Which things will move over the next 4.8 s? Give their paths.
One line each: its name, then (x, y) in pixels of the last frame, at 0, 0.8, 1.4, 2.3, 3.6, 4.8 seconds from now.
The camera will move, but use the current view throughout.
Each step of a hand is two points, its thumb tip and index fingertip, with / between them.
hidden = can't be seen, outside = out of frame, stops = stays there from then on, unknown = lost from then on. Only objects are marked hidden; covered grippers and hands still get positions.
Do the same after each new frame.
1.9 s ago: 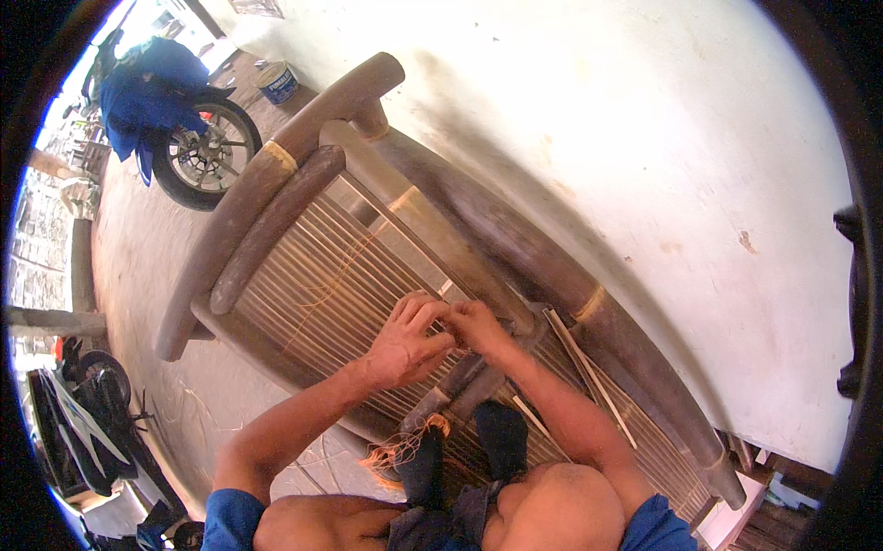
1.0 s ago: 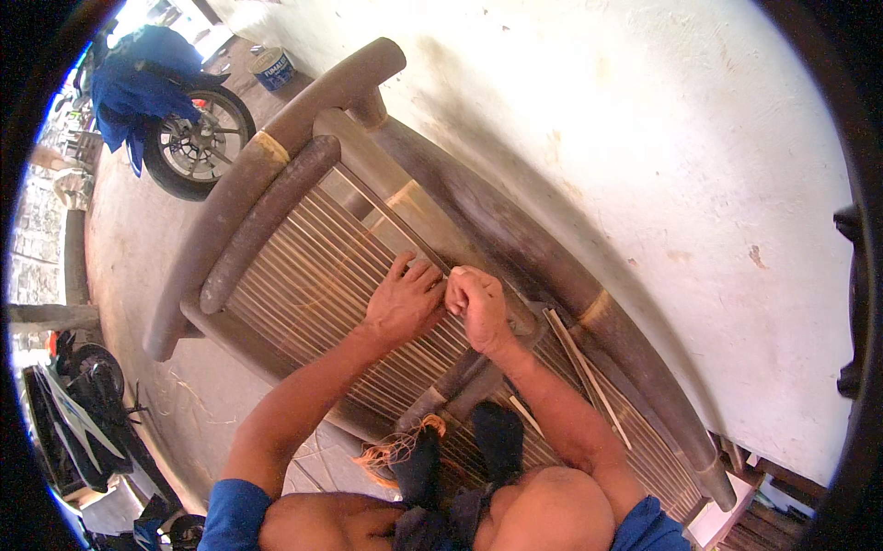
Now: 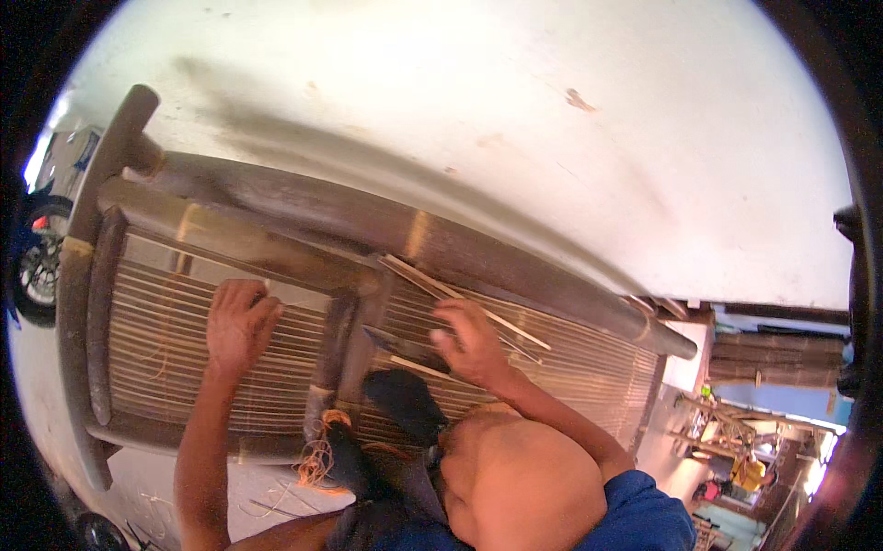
thin orange rattan strand: hidden hidden hidden hidden (669, 416) (364, 272)
left hand: (276, 313)/(273, 302) (249, 291)/(239, 296) (217, 281)/(210, 283) (293, 243)/(283, 224) (254, 265)/(241, 254) (294, 271)/(316, 281)
right hand: (438, 335)/(444, 314) (551, 378)/(572, 375) (537, 377)/(563, 373) (602, 374)/(607, 384) (669, 405)/(662, 407) (426, 277)/(427, 285)

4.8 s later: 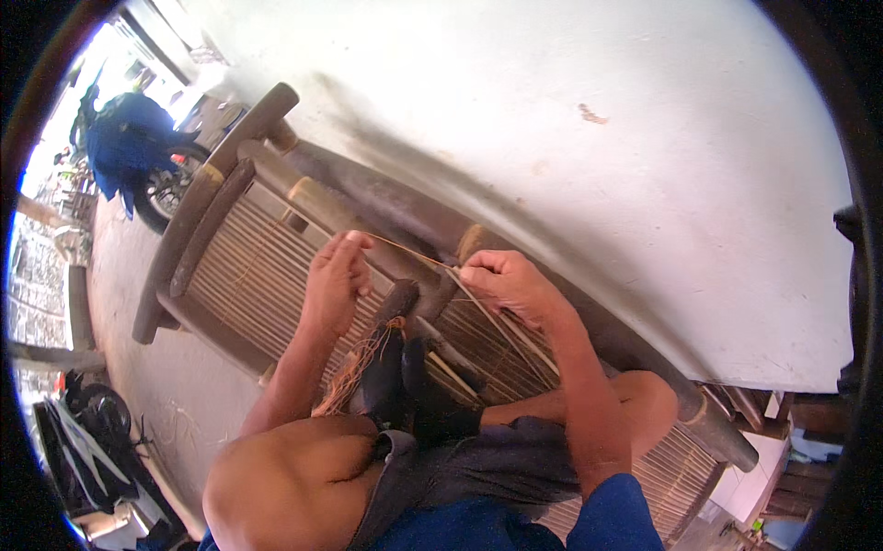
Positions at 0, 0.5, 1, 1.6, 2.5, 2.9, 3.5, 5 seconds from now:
thin orange rattan strand: (411, 252) (419, 280) (328, 215) (356, 202) (409, 255) (412, 261) (384, 235) (391, 271)
left hand: (358, 234)/(373, 249) (325, 270)/(337, 275) (283, 231)/(306, 234) (296, 219)/(312, 217) (285, 230)/(301, 225) (270, 234)/(288, 229) (336, 241)/(350, 245) (385, 281)/(392, 275)
right hand: (461, 271)/(465, 284) (503, 266)/(503, 277) (456, 325)/(465, 297) (441, 303)/(437, 309) (519, 252)/(509, 266) (631, 234)/(610, 229) (401, 335)/(395, 353) (384, 281)/(399, 283)

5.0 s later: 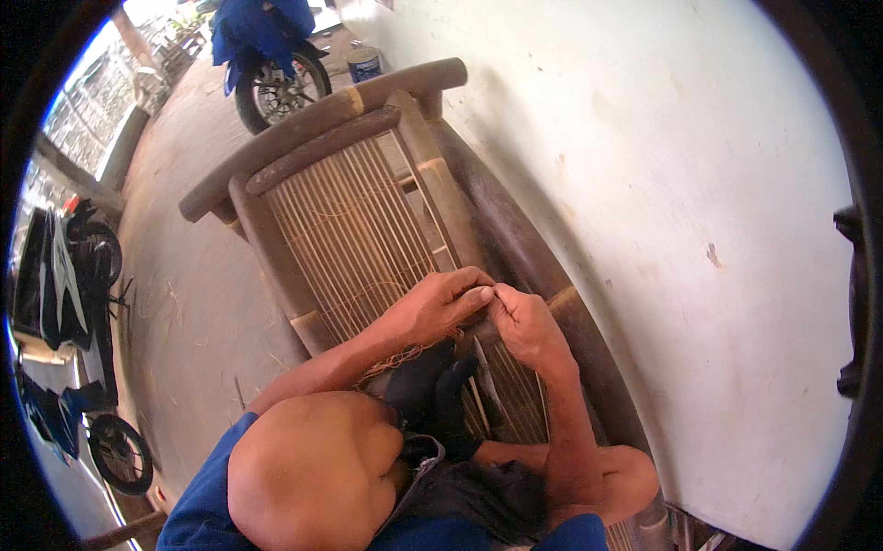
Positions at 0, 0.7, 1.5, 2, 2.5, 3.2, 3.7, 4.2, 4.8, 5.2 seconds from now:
thin orange rattan strand: (493, 289) (509, 298) (496, 285) (502, 298) (472, 304) (441, 289) (437, 286) (433, 288) (482, 266) (485, 255)
left hand: (489, 297)/(489, 293) (491, 297)/(487, 305) (480, 284)/(482, 293) (489, 300)/(484, 310) (460, 310)/(459, 305) (378, 260)/(377, 257) (408, 265)/(405, 267) (412, 265)/(409, 269) (464, 254)/(461, 255) (474, 256)/(472, 258)
right hand: (484, 295)/(489, 302) (538, 285)/(528, 303) (505, 315)/(507, 321) (516, 295)/(515, 292) (483, 311)/(482, 310) (443, 278)/(442, 285) (446, 278)/(436, 281) (439, 284)/(430, 288) (484, 266)/(488, 267) (492, 252)/(499, 252)

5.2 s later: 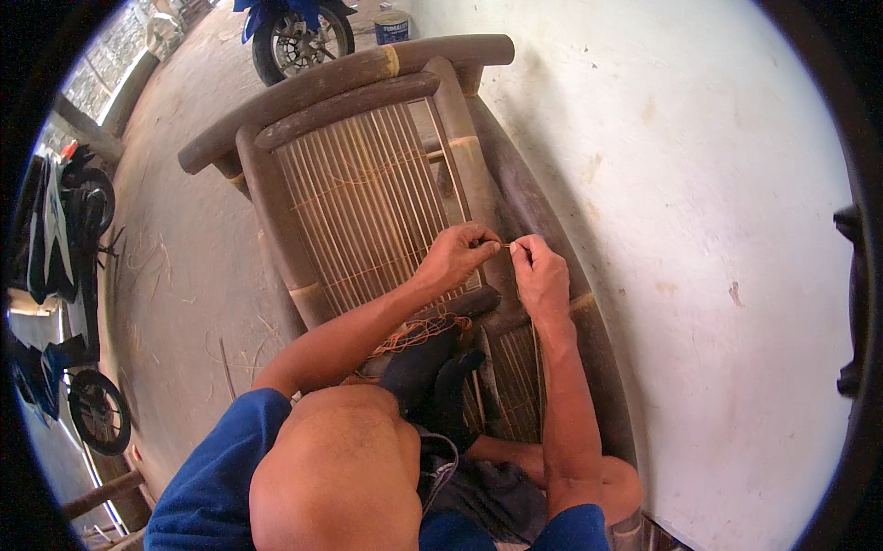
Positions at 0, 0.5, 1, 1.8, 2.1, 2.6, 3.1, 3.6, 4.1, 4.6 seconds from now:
thin orange rattan strand: (506, 245) (507, 247) (498, 255) (474, 252) (471, 258) (467, 255) (467, 256) (464, 256) (461, 252) (469, 254)
left hand: (496, 246)/(491, 246) (495, 246)/(488, 247) (490, 254)/(484, 255) (470, 243)/(472, 253) (464, 256)/(461, 258) (461, 258)/(451, 258) (461, 255)/(455, 251) (457, 255)/(454, 250) (457, 247)/(456, 258) (464, 253)/(458, 247)
right hand: (515, 244)/(521, 245) (520, 251)/(520, 239) (507, 257)/(510, 254) (472, 264)/(477, 257) (477, 262)/(481, 257) (474, 255)/(474, 253) (472, 251)/(473, 251) (469, 253)/(471, 254) (463, 258)/(463, 248) (473, 249)/(472, 250)

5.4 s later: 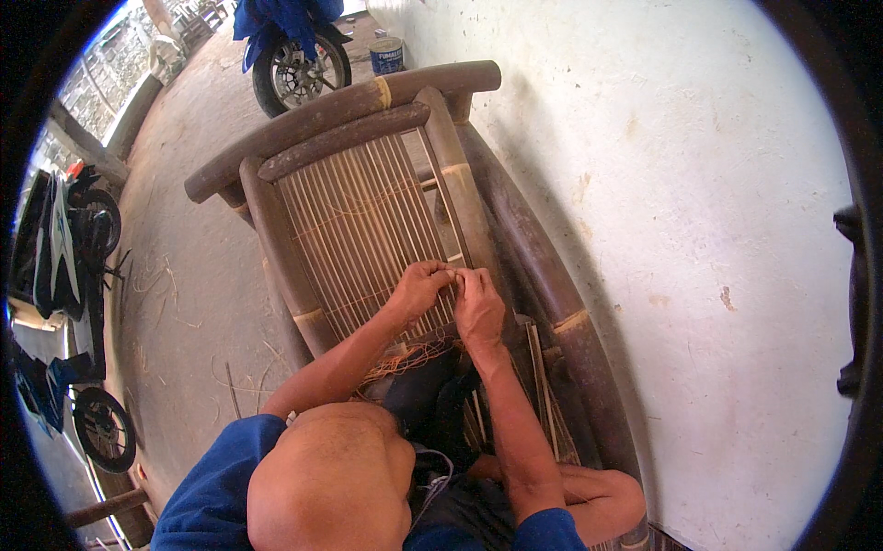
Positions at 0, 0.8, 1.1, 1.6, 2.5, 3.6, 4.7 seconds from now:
thin orange rattan strand: (457, 275) (438, 302) (428, 314) (449, 337) hidden hidden hidden
thin orange rattan strand: hidden hidden hidden hidden hidden outside (598, 439)
left hand: (453, 272)/(456, 276) (427, 303)/(412, 317) (423, 321)/(420, 344) (455, 314)/(457, 290) (424, 332)/(414, 328) (472, 317)/(467, 302) (633, 418)/(600, 420)
right hand: (459, 277)/(461, 274) (444, 302)/(450, 304) (431, 304)/(428, 312) (468, 337)/(459, 342) (410, 367)/(408, 376) outside (588, 457)/(586, 445)

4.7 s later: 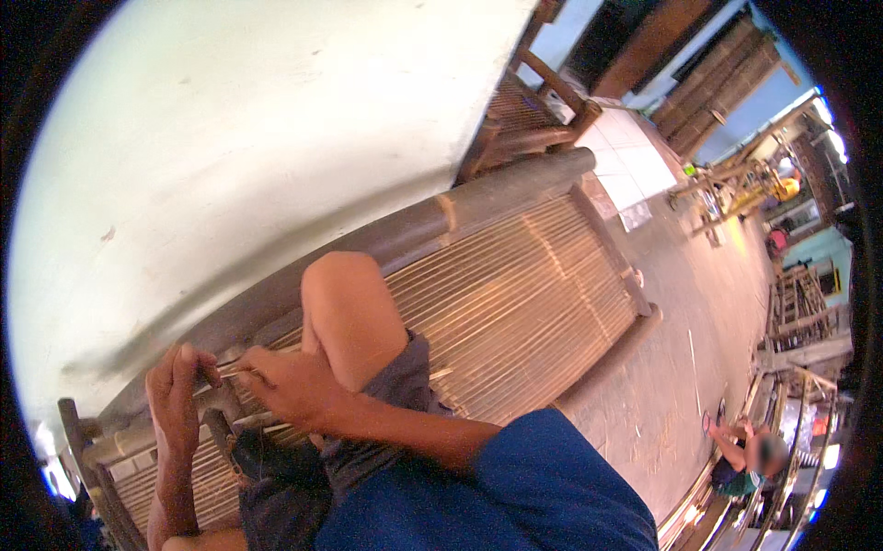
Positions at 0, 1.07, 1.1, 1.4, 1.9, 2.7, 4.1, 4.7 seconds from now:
thin orange rattan strand: (225, 366) (229, 340) (231, 340) (232, 328) (244, 321) (193, 375) (245, 333) (207, 332)
left hand: (188, 344)/(207, 367) (109, 365)/(128, 369) (109, 365)/(128, 369) (118, 359)/(140, 361) (124, 352)/(149, 355) (116, 349)/(140, 349) (84, 402)/(75, 401) (205, 345)/(210, 339)
right hand: (244, 375)/(248, 364) (400, 296)/(408, 295) (401, 295)/(409, 295) (413, 273)/(420, 276) (412, 245)/(408, 261) (266, 311)/(269, 305) (305, 323)/(316, 313) (214, 334)/(225, 331)

